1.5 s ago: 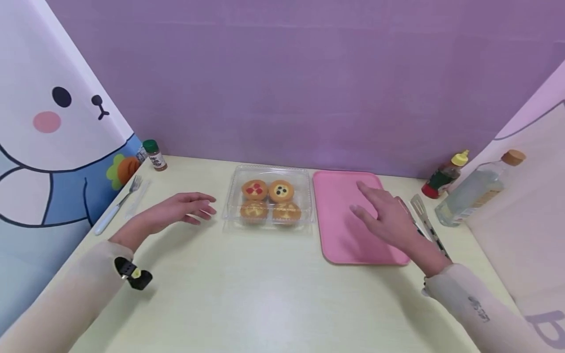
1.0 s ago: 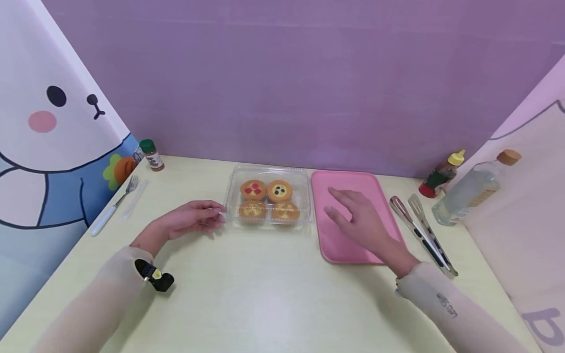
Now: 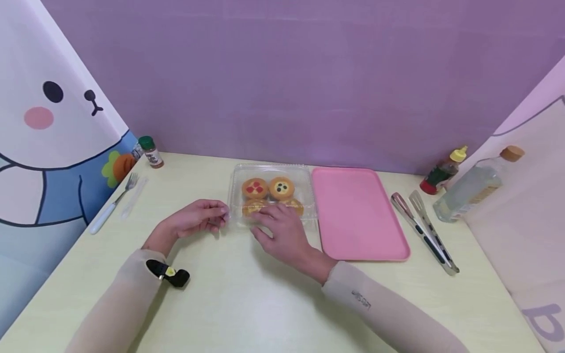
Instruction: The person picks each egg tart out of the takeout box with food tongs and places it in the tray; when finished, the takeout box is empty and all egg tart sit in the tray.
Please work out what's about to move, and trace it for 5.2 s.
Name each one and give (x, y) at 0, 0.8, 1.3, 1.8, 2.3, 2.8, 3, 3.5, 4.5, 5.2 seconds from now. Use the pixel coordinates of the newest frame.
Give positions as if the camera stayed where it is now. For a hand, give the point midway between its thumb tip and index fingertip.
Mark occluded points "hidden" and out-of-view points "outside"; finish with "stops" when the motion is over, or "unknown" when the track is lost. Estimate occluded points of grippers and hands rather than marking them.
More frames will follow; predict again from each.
clear plastic hinged takeout box: (271, 195) (271, 194) (272, 194) (271, 193) (272, 191) (272, 189) (272, 188) (271, 187) stops
right hand: (249, 222) (234, 222) (229, 221) (228, 221) (230, 220) (232, 217) (234, 216) (237, 219) (235, 195) (235, 197)

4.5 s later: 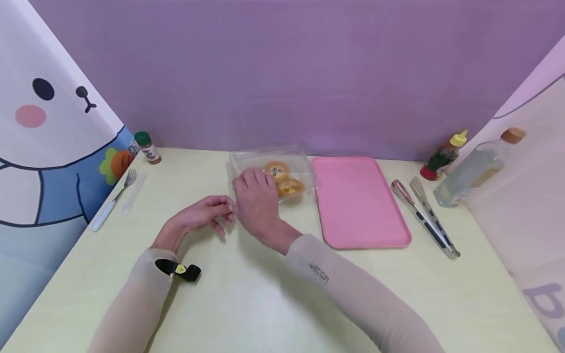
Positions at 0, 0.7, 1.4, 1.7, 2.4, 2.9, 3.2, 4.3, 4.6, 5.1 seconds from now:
clear plastic hinged takeout box: (271, 178) (272, 176) (273, 176) (273, 175) (274, 172) (273, 170) (274, 167) (275, 160) stops
right hand: (233, 189) (234, 191) (237, 174) (239, 161) (230, 146) (233, 140) (247, 128) (317, 144) (313, 149) (312, 148)

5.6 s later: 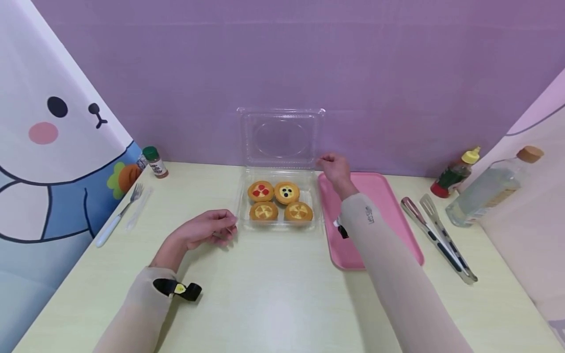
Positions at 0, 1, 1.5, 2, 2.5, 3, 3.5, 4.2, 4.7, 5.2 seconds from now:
metal food tongs: (441, 238) (441, 238) (441, 238) (441, 238) (441, 238) (439, 232) (441, 231) (438, 215) (410, 208) (377, 200)
right hand: (317, 161) (331, 165) (395, 206) (439, 225) (438, 234) (440, 237) (444, 240) (441, 225) (413, 211) (381, 205)

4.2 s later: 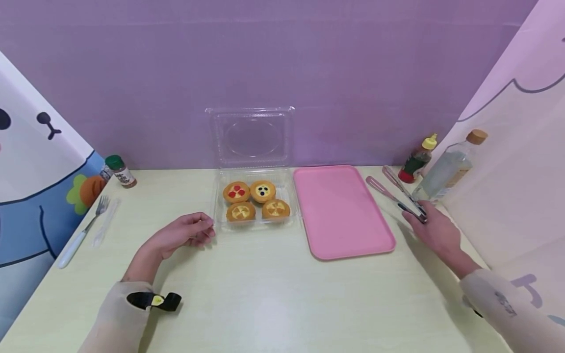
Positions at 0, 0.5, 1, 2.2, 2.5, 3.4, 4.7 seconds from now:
metal food tongs: (403, 200) (378, 195) (348, 190) (290, 189) (281, 188) (268, 188) (266, 187)
right hand: (409, 209) (383, 199) (354, 196) (296, 193) (288, 191) (272, 188) (272, 187)

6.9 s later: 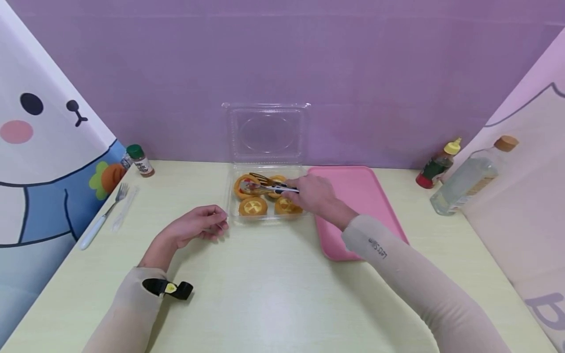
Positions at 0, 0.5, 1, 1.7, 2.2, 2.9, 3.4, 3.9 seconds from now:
metal food tongs: (276, 186) (279, 183) (280, 181) (283, 179) (290, 173) (315, 169) (345, 168) (361, 176)
egg tart with red berries: (247, 187) (247, 187) (248, 183) (250, 182) (256, 173) (280, 165) (309, 160) (328, 169)
right hand: (281, 188) (283, 186) (285, 186) (288, 184) (296, 178) (322, 174) (354, 174) (371, 184)

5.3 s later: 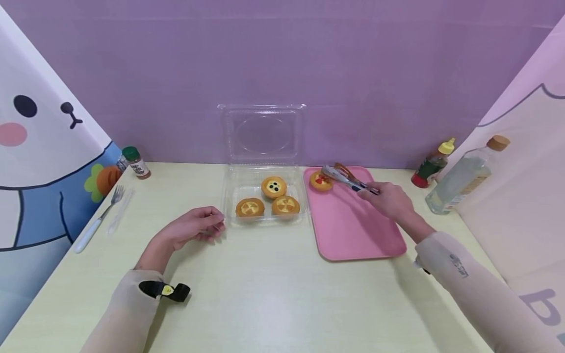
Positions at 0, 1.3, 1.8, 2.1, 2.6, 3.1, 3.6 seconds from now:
metal food tongs: (355, 183) (312, 190) (305, 188) (304, 190) (299, 191) stops
right hand: (360, 191) (321, 196) (311, 193) (309, 193) (305, 194) stops

